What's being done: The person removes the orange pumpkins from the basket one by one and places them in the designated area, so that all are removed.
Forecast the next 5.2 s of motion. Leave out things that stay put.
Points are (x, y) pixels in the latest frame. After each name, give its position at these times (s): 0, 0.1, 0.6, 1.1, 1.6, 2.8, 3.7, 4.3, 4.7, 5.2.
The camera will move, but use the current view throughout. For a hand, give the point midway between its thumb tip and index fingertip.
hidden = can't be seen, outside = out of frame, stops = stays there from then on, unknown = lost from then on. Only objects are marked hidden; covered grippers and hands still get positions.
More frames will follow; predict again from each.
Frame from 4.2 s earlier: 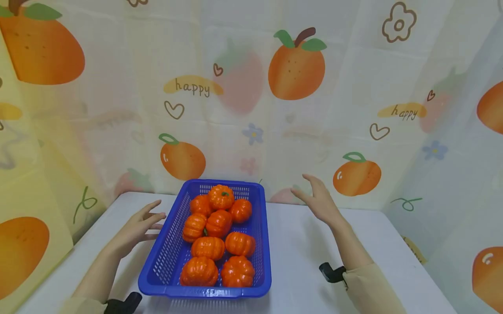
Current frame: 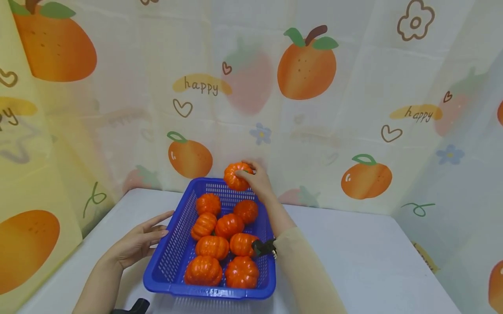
small orange pumpkin: (238, 176) (243, 174) (276, 174) (296, 192) (302, 208) (303, 214) stops
right hand: (235, 166) (242, 163) (274, 165) (294, 183) (302, 200) (306, 206) (311, 190) (266, 192) (238, 216) (227, 236)

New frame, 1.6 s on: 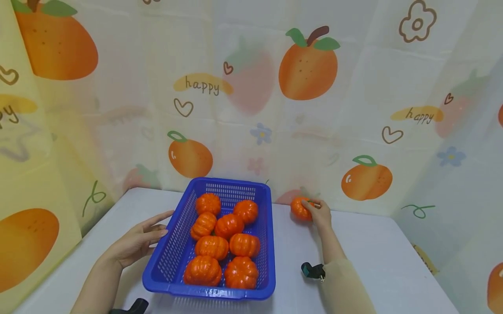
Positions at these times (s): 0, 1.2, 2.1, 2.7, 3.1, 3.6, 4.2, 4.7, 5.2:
small orange pumpkin: (244, 245) (244, 245) (244, 245) (244, 245) (244, 245) (244, 245) (243, 245) (244, 242) (245, 234)
right hand: (302, 200) (307, 207) (311, 191) (266, 192) (238, 216) (227, 236) (235, 248) (237, 244) (238, 233)

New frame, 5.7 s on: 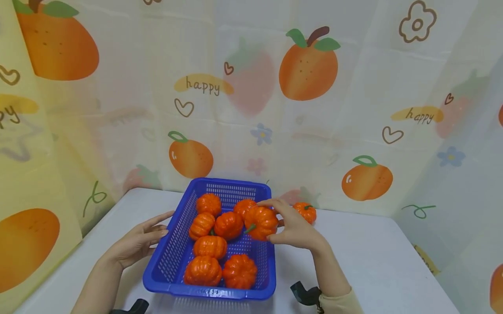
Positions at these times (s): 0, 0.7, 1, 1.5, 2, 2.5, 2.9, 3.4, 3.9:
small orange pumpkin: (261, 223) (309, 210) (328, 204) (342, 209) (339, 214) (337, 218) stops
right hand: (257, 221) (306, 207) (325, 202) (340, 208) (338, 213) (336, 218) (336, 218) (347, 210) (329, 193)

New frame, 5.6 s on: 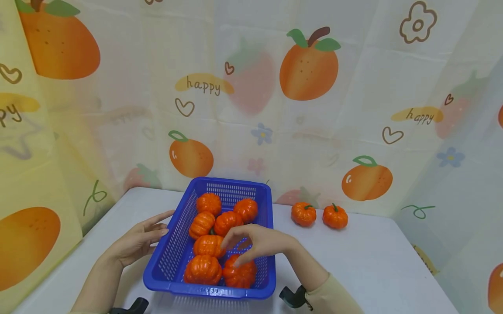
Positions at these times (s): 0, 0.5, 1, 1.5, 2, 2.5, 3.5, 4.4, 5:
small orange pumpkin: (239, 272) (240, 272) (239, 272) (236, 261) (239, 241) (246, 230) (302, 194) (358, 202) (366, 215)
right hand: (224, 255) (227, 268) (230, 268) (230, 255) (236, 235) (245, 229) (299, 195) (351, 201) (360, 215)

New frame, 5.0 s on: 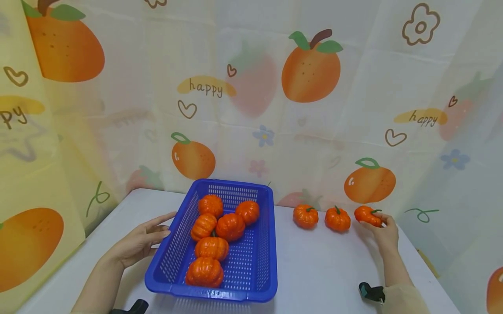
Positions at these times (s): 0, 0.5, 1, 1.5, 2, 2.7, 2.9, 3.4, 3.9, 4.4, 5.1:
right hand: (363, 218) (366, 224) (366, 222) (375, 216) (370, 202) (317, 196) (301, 200) (256, 221) (220, 238) (201, 260) (206, 270)

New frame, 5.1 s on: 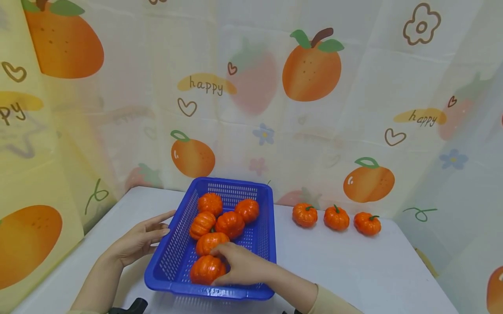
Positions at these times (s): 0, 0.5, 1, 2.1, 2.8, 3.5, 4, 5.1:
small orange pumpkin: (208, 270) (213, 271) (216, 263) (243, 228) (273, 219) (304, 217) (310, 229) (309, 244)
right hand: (206, 268) (211, 269) (216, 260) (243, 224) (273, 219) (302, 214) (304, 229) (306, 242)

